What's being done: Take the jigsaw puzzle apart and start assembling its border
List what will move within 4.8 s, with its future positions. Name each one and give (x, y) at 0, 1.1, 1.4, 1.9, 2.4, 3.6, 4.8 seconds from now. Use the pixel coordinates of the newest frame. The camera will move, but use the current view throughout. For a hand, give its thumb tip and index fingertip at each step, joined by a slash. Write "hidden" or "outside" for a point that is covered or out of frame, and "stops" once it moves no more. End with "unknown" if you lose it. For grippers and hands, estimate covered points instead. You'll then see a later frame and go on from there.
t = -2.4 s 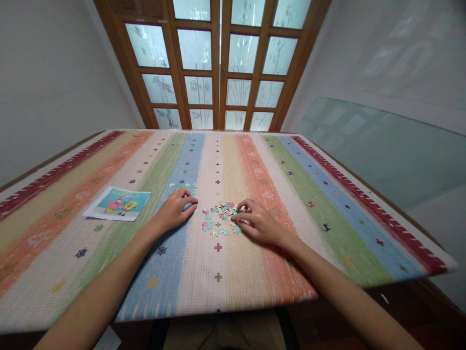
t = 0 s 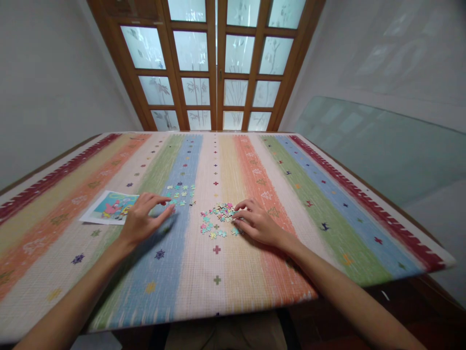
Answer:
light teal puzzle piece: (172, 203) (159, 215) stops
left hand: (172, 207)/(171, 204) (162, 216)/(158, 216) (162, 215)/(160, 211) (215, 223)/(215, 221) (219, 223)/(217, 224) (220, 226)/(215, 226) (214, 221)/(214, 224)
right hand: (237, 221)/(232, 223) (237, 223)/(233, 224) (239, 221)/(234, 223) (243, 215)/(238, 216) (244, 216)/(239, 217) (236, 221)/(236, 223) (249, 215)/(243, 218)

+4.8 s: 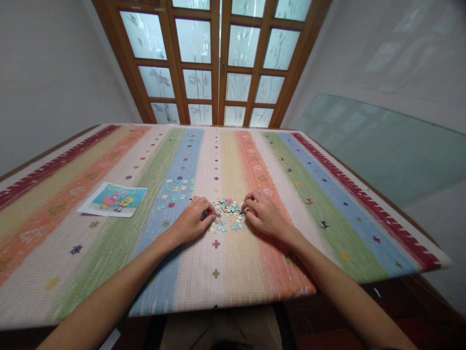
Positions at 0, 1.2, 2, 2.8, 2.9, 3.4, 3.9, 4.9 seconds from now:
pastel puzzle piece: hidden (228, 221) (223, 213) (217, 207) (217, 207) (182, 205) (173, 207) (172, 208)
left hand: (213, 215)/(213, 219) (229, 226)/(233, 217) (224, 216)/(222, 213) (218, 211)/(215, 209) (216, 210)/(213, 208) (182, 209)/(179, 205) (173, 208)/(171, 207) (228, 218)/(224, 222)
right hand: (249, 210)/(242, 213) (238, 218)/(240, 222) (240, 207)/(242, 215) (239, 208)/(240, 217) (239, 208)/(241, 216) (239, 209)/(241, 217) (239, 209)/(243, 217) (242, 206)/(245, 214)

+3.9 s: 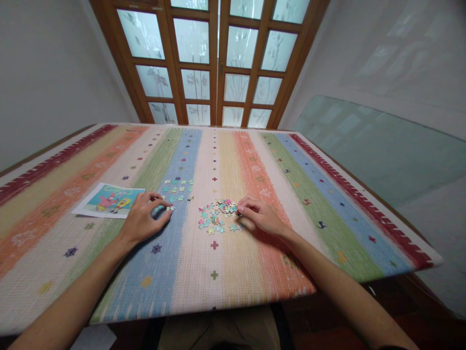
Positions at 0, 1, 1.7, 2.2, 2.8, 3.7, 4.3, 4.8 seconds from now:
turquoise patterned puzzle piece: hidden hidden hidden (219, 204) (207, 203) (204, 203) (207, 206) (204, 205)
left hand: (171, 209)/(168, 208) (226, 219)/(222, 223) (224, 221)/(226, 222) (215, 207)/(225, 204) (206, 211)/(210, 200) (202, 207)/(204, 203) (205, 213)/(206, 207) (201, 209)/(204, 205)

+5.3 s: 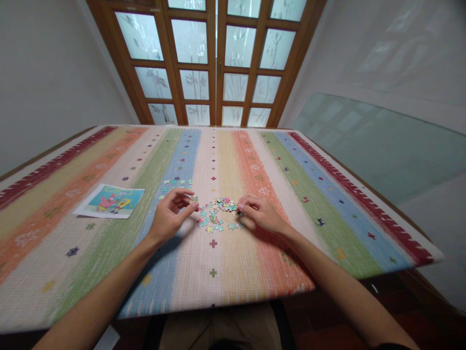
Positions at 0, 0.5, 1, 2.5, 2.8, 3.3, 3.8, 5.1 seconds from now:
turquoise patterned puzzle piece: (194, 199) (199, 207) (190, 201) (206, 203) (212, 201) (211, 199) (200, 200) (200, 204)
left hand: (198, 206)/(195, 197) (202, 214)/(200, 204) (189, 206)/(190, 200) (207, 208)/(209, 205) (214, 205)/(214, 205) (213, 202)/(212, 203) (199, 200)/(204, 196) (202, 209)/(199, 202)

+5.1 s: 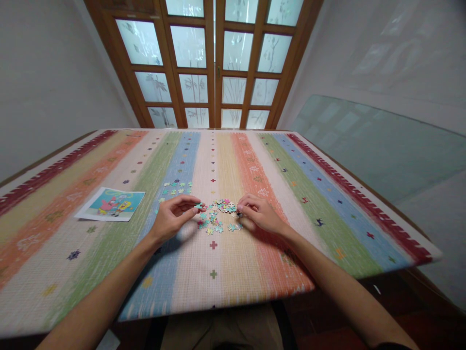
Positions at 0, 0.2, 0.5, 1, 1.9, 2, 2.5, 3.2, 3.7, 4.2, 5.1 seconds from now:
turquoise patterned puzzle piece: (200, 206) (200, 205) (195, 204) (181, 191) (191, 205) stops
left hand: (202, 211)/(199, 204) (201, 212)/(197, 204) (199, 209)/(196, 202) (184, 198)/(181, 191) (194, 212)/(198, 205) (194, 212)/(197, 205) (190, 212)/(194, 203) (180, 211)/(183, 200) (190, 212)/(190, 205) (197, 205)/(198, 203) (219, 205)/(219, 205)

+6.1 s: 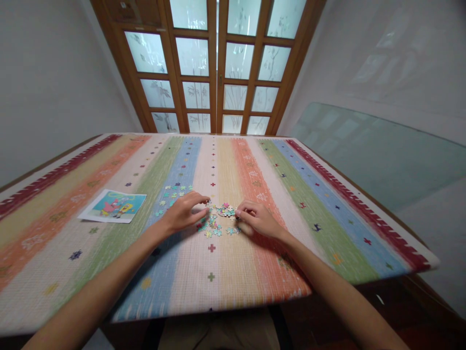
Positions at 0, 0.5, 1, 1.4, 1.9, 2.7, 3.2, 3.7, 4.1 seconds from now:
blue-green puzzle piece: (209, 205) (163, 209) (152, 210) (154, 213) (154, 223) (154, 227) hidden hidden hidden
left hand: (206, 209)/(210, 204) (161, 215)/(161, 209) (151, 214)/(152, 209) (154, 217)/(154, 213) (156, 227)/(150, 226) (154, 229)/(150, 228) (179, 224)/(184, 215) (197, 230)/(205, 220) (203, 231)/(210, 221)

